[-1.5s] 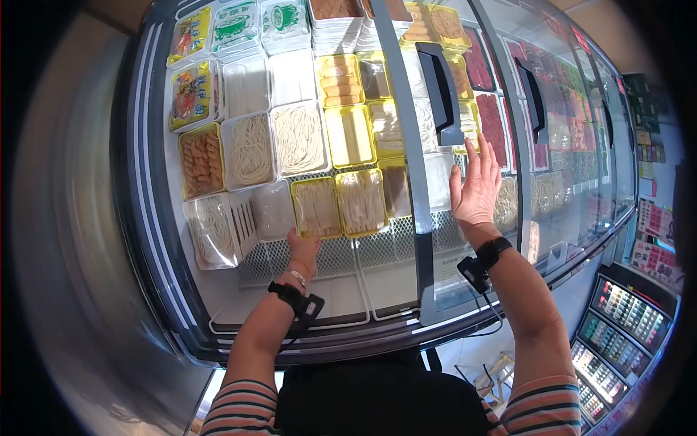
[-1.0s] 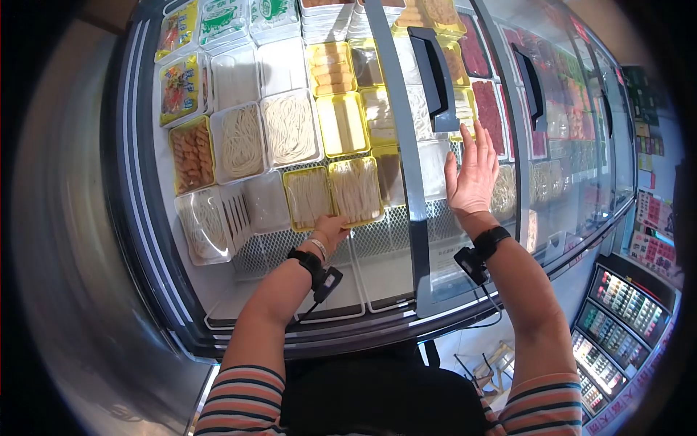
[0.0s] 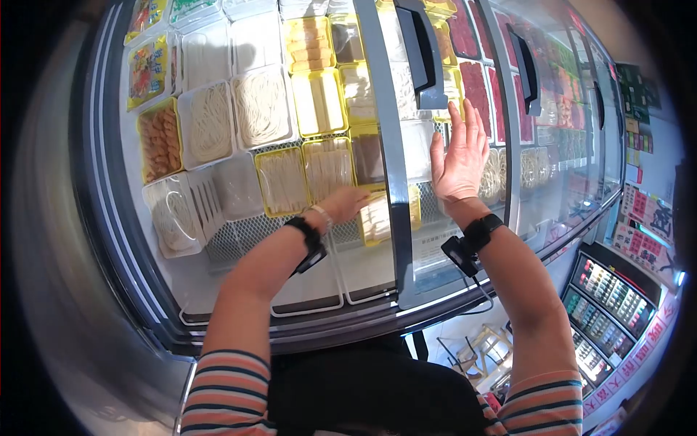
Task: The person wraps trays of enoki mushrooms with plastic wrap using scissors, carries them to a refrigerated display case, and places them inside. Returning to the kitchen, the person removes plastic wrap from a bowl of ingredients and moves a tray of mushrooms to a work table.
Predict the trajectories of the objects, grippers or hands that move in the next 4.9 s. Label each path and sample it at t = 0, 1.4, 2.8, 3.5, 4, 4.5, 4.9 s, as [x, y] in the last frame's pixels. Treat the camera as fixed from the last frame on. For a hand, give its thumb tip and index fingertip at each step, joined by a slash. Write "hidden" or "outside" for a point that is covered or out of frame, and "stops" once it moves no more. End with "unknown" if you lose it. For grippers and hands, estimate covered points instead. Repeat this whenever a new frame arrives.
wrapped yellow tray of enoki mushrooms: [388, 215] [413, 205] stops
sliding glass lid with black handle: [488, 125] [488, 125] [488, 125] [386, 104] [304, 107] [312, 98] [312, 98]
left hand: [367, 199]/[368, 197] [385, 204]/[388, 191] [298, 234]/[296, 223] [273, 339]/[273, 322] [208, 327]/[179, 299] [207, 315]/[179, 291] [225, 338]/[196, 323]
right hand: [437, 134]/[455, 102] [438, 134]/[454, 102] [439, 132]/[456, 100] [273, 165]/[317, 113] [130, 219]/[143, 176] [199, 284]/[200, 258] [479, 365]/[476, 351]

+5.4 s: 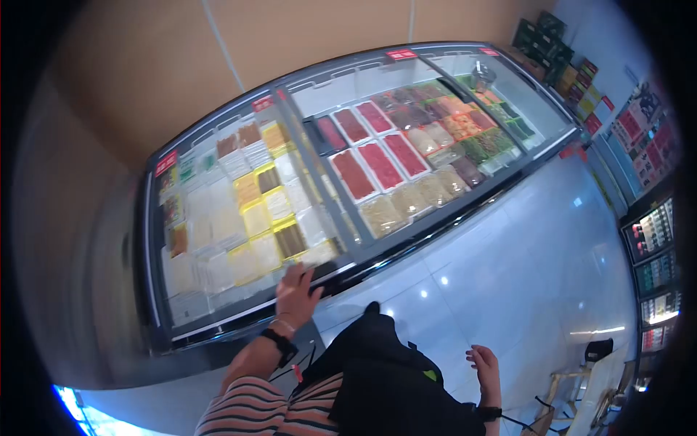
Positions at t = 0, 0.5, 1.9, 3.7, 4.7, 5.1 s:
left hand: [319, 289]/[310, 269] [347, 215]/[341, 200] [604, 135]/[605, 133] [622, 141]/[621, 141] [638, 141]/[636, 141] [633, 136]/[632, 137]
right hand: [474, 348]/[473, 344] [531, 318]/[527, 320] [615, 243]/[612, 246] [651, 136]/[651, 135] [646, 179]/[645, 179] [651, 167]/[650, 168]

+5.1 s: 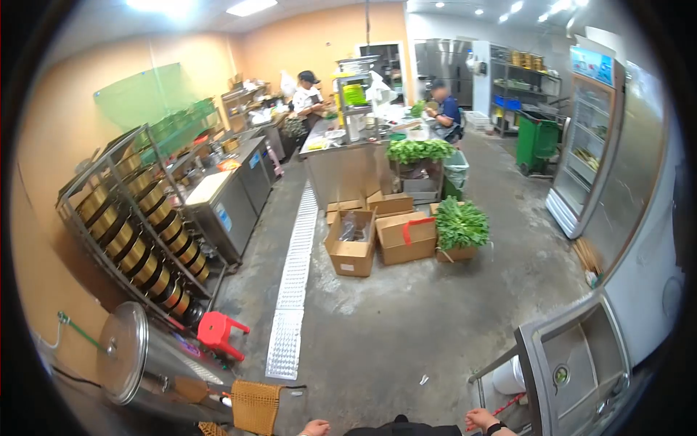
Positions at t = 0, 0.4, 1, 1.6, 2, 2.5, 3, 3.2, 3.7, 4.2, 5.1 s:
left hand: [331, 422]/[332, 422] [297, 400]/[299, 401] [277, 302]/[280, 303] [262, 255]/[263, 257] [244, 232]/[244, 233] [268, 198]/[269, 200] [295, 151]/[296, 152] [311, 139]/[314, 134] [317, 142]/[321, 136] stops
right hand: [467, 413]/[465, 414] [440, 387]/[439, 393] [365, 324]/[364, 330] [324, 263]/[327, 269] [303, 234]/[304, 240] [305, 206]/[306, 211] [321, 166]/[324, 169] [317, 158]/[319, 161] [314, 167]/[316, 170] [314, 171]/[315, 174] [314, 173]/[315, 176]

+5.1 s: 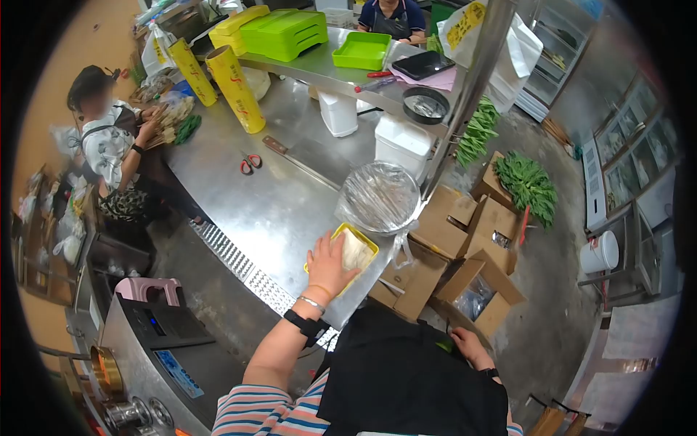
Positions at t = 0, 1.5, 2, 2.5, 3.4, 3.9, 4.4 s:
bunch of enoki mushrooms: [347, 255] [333, 255] stops
steel bowl of chopped ingredients: [381, 197] [333, 183] [311, 186] [306, 190] stops
clear plastic bag cover: [381, 197] [333, 182] [309, 187] stops
red and black scissors: [249, 161] [249, 161] [249, 161] [252, 157] [243, 231] [299, 261] [307, 249]
left hand: [353, 266]/[340, 232] [293, 198]/[299, 195] [278, 171]/[286, 173] [260, 158]/[247, 154] [247, 245]/[238, 230] [283, 275]/[281, 258] [273, 222]/[273, 215]
right hand: [450, 334]/[451, 331] [358, 193]/[362, 207] [313, 212]/[314, 223] [283, 248]/[282, 251] [280, 264]/[279, 263] [288, 268]/[291, 251] [295, 254]/[301, 251]

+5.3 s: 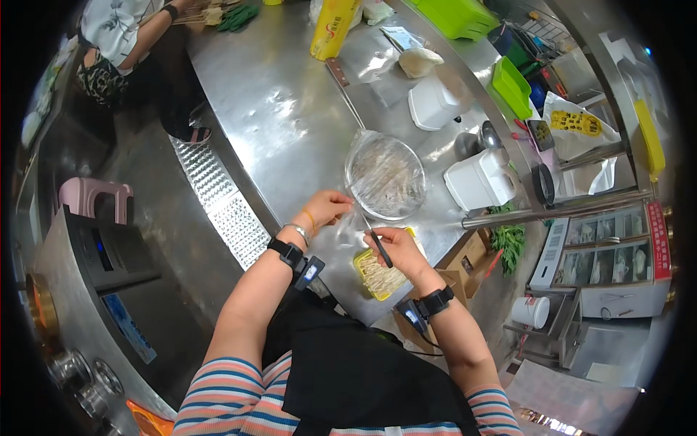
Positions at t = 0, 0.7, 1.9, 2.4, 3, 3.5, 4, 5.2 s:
red and black scissors: [376, 240] [431, 219] [448, 217] stops
left hand: [352, 206]/[351, 206] [347, 202]/[349, 201] [350, 210]/[351, 211] [345, 191]/[348, 193] [347, 200]/[350, 201] [333, 191]/[334, 187] [326, 225]/[322, 224] [294, 150]/[294, 152]
right hand: [367, 236]/[367, 231] [427, 225]/[433, 214] [368, 212]/[369, 213] [367, 210]/[367, 212] [363, 210]/[364, 214] [361, 211]/[362, 215] [363, 213]/[363, 214] [436, 221]/[436, 222]

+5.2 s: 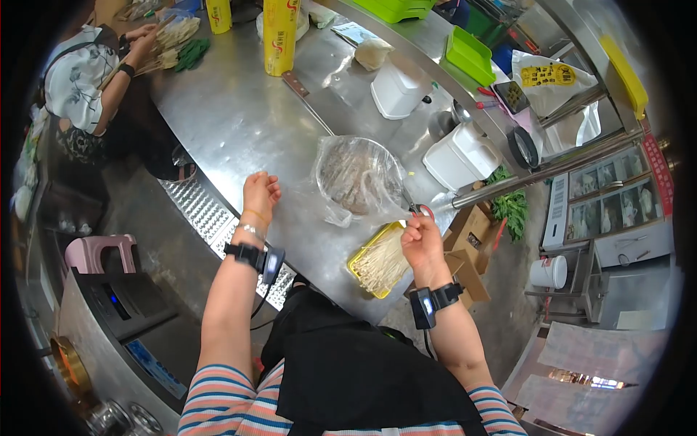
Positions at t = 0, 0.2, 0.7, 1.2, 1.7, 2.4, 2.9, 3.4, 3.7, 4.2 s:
clear plastic bag cover: [362, 183] [362, 182] [361, 175] [368, 171] [365, 164] [370, 154] [360, 149] [369, 154] [373, 154] [365, 157]
left hand: [266, 172]/[267, 173] [339, 215]/[329, 186] [289, 167]/[291, 165] [325, 152]/[322, 142] [324, 158]/[316, 137] [323, 135]/[319, 128] [311, 140]/[311, 130] [350, 187]/[348, 187] [349, 186]/[350, 188] [384, 301]/[391, 315]
right hand: [417, 210]/[418, 211] [400, 214]/[415, 198] [403, 227]/[408, 224] [415, 216]/[413, 206] [405, 189]/[409, 182] [409, 170]/[412, 171] [398, 187]/[401, 164] [391, 185]/[410, 158] [391, 183]/[411, 158] [398, 176]/[411, 159]

